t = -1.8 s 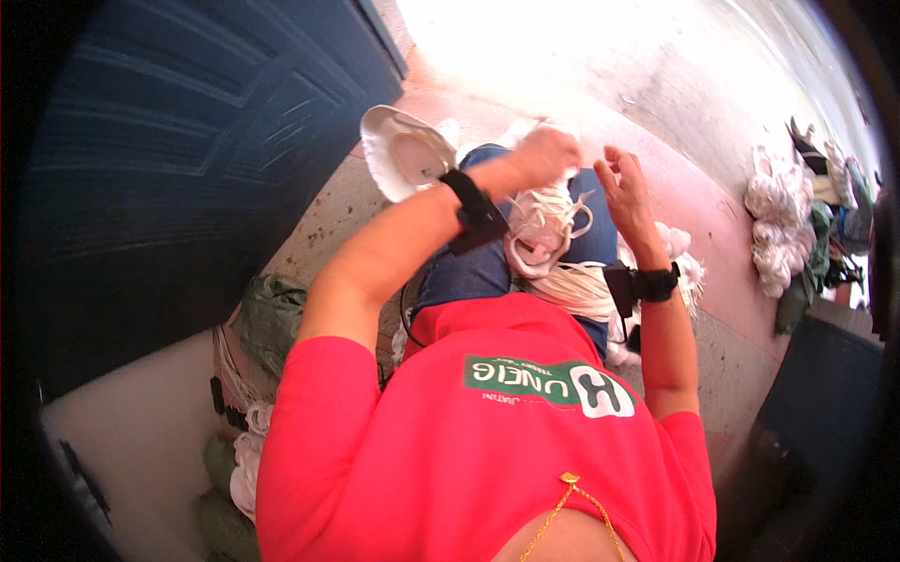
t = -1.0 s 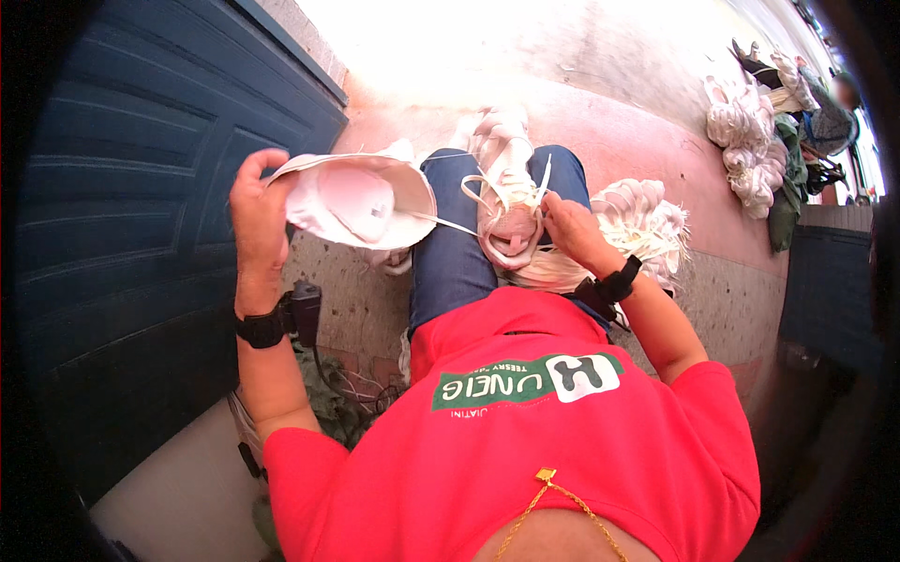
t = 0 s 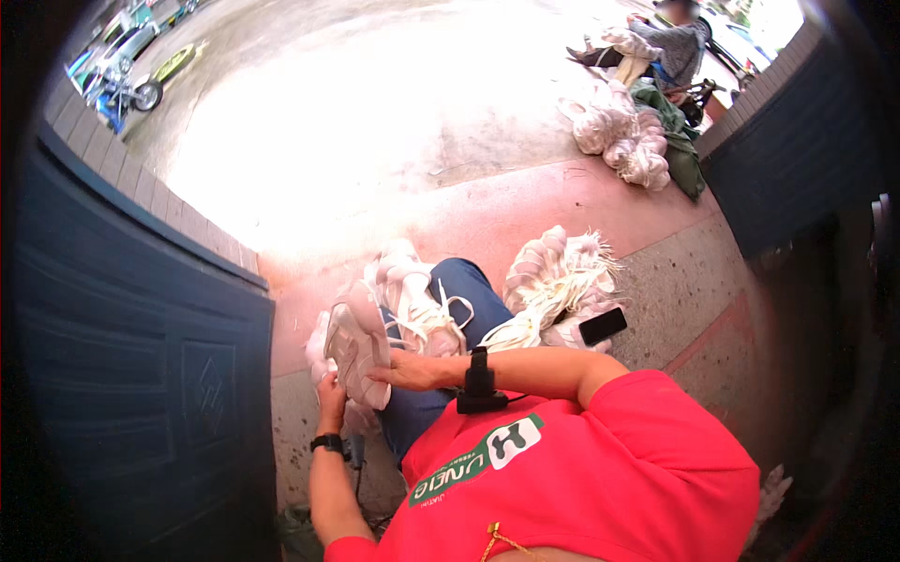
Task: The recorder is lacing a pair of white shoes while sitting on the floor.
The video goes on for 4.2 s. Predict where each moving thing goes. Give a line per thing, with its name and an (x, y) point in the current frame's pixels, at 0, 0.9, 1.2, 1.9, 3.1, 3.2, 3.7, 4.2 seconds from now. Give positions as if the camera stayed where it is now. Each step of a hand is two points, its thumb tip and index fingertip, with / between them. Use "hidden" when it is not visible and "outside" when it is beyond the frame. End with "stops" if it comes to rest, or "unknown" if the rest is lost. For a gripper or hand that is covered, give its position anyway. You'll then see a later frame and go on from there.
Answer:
white shoe upper: (359, 347) (423, 325) (431, 330) (431, 301) (451, 328) stops
white shoelace: hidden hidden hidden hidden hidden (486, 331) (461, 258) (498, 306)
left hand: (347, 378)/(347, 375) (422, 382)/(418, 370) (425, 399)/(422, 389) (437, 383)/(434, 371) (487, 337)/(478, 335) (486, 338)/(476, 342) (434, 301)/(440, 307) (414, 331)/(416, 333)
right hand: (369, 375)/(373, 376) (454, 283)/(441, 292) (442, 330)/(415, 346) (418, 340)/(416, 307) (509, 325)/(503, 319) (494, 335)/(487, 328) (499, 229)/(488, 235) (413, 331)/(404, 331)

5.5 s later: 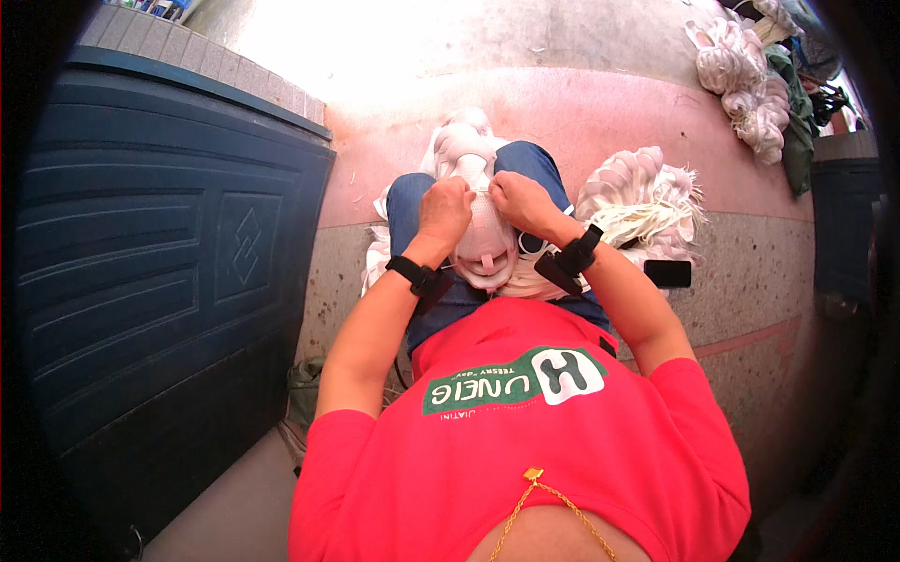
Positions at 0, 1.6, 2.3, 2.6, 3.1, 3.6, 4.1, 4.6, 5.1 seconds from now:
white shoelace: (480, 192) (455, 188) (416, 183) (426, 196) (526, 191) (480, 188) (469, 192) stops
left hand: (474, 193)/(463, 192) (456, 199)/(450, 196) (337, 171)/(337, 177) (159, 252)/(166, 258) (117, 249)/(124, 244) (320, 194)/(335, 165) (441, 221)/(439, 223) (445, 215)/(444, 217) (440, 195)/(437, 195)
right hand: (493, 187)/(497, 190) (468, 200)/(462, 186) (478, 210)/(477, 186) (572, 174)/(566, 171) (805, 245)/(808, 234) (617, 166)/(605, 174) (541, 204)/(538, 206) (516, 201)/(517, 203) (502, 190)/(502, 185)

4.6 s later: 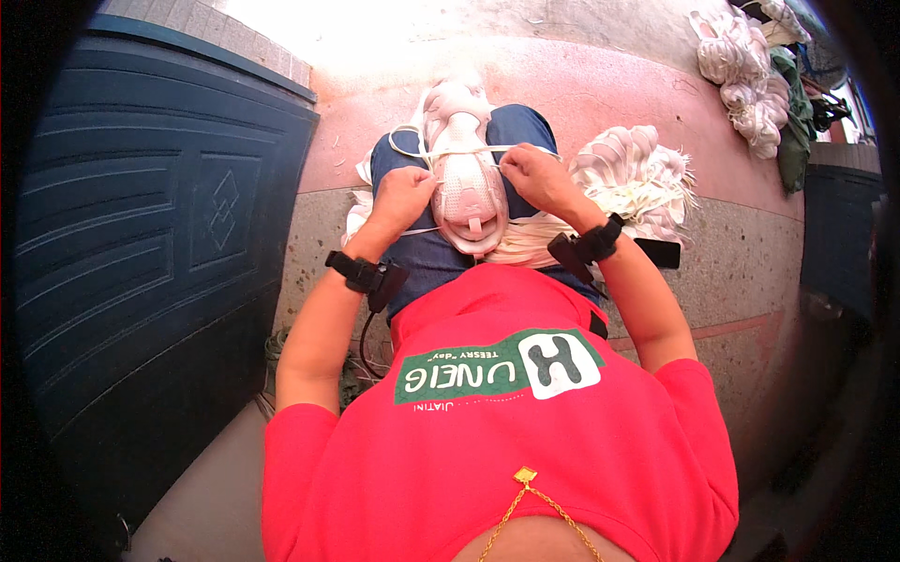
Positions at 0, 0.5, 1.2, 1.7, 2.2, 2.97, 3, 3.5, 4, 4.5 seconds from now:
white shoe upper: (468, 194) (466, 195) (468, 196) (470, 194) (468, 194) (468, 199) (468, 199) (466, 214) (458, 208) (480, 199)
white shoelace: (464, 152) (458, 151) (458, 151) (458, 150) (461, 157) (515, 130) (518, 131) (518, 135) stops
left hand: (432, 176)/(431, 179) (427, 156)/(424, 155) (441, 151)/(433, 154) (447, 175)/(430, 165) (436, 165)/(437, 165) (439, 165)/(444, 161) (436, 167)/(440, 163) (439, 177)/(440, 167) (435, 168)/(438, 162) (462, 194)/(470, 182)
right hand: (508, 165)/(509, 168) (494, 153)/(493, 148) (491, 149)/(485, 144) (482, 158)/(492, 153) (490, 162)/(486, 162) (487, 173)/(487, 168) (484, 174)/(486, 169) (448, 180)/(453, 178) (449, 171)/(455, 170) (490, 220)/(501, 221)

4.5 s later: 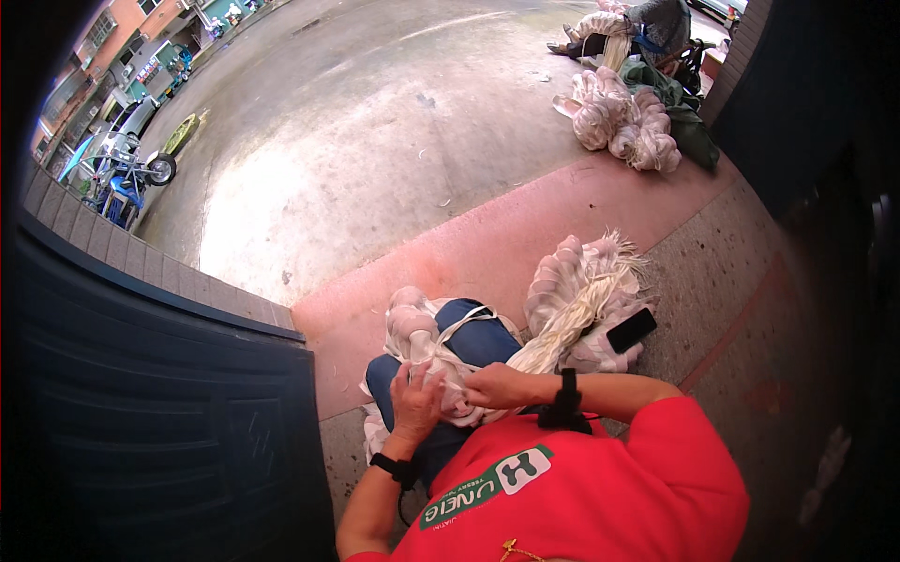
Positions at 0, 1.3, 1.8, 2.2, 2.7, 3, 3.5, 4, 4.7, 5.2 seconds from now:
white shoelace: (453, 330) (425, 358) (438, 351) (493, 287) (481, 256) (474, 261) (477, 240) (466, 233) (473, 253) (417, 337)
left hand: (438, 387)/(439, 377) (421, 360)/(422, 357) (412, 352)/(408, 347) (423, 356)/(420, 350) (424, 350)/(422, 335) (407, 355)/(408, 345) (437, 339)/(432, 339) (447, 344)/(445, 331) (407, 353)/(409, 353) (232, 336)/(248, 336)
right hand: (465, 396)/(476, 392) (424, 352)/(415, 345) (452, 353)/(443, 357) (608, 184)/(594, 178) (671, 100)/(662, 97) (690, 92)/(683, 90) (696, 73)/(689, 72) (692, 57)/(686, 56) (670, 52)/(664, 53) (677, 76)/(672, 78)

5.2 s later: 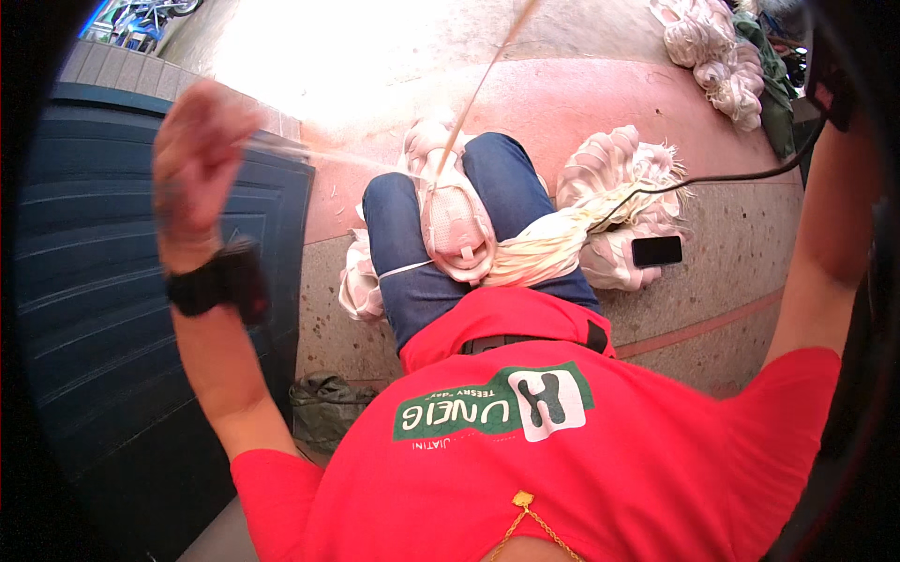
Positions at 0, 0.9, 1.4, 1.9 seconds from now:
white shoelace: (447, 152) (445, 192) (442, 182) (446, 191)
left hand: (195, 109)/(216, 109) (411, 199)/(410, 196) (417, 194)/(415, 198) (424, 205)/(415, 212)
right hand: (809, 57)/(803, 54) (481, 183)/(484, 187) (481, 184)/(481, 184) (465, 205)/(475, 200)

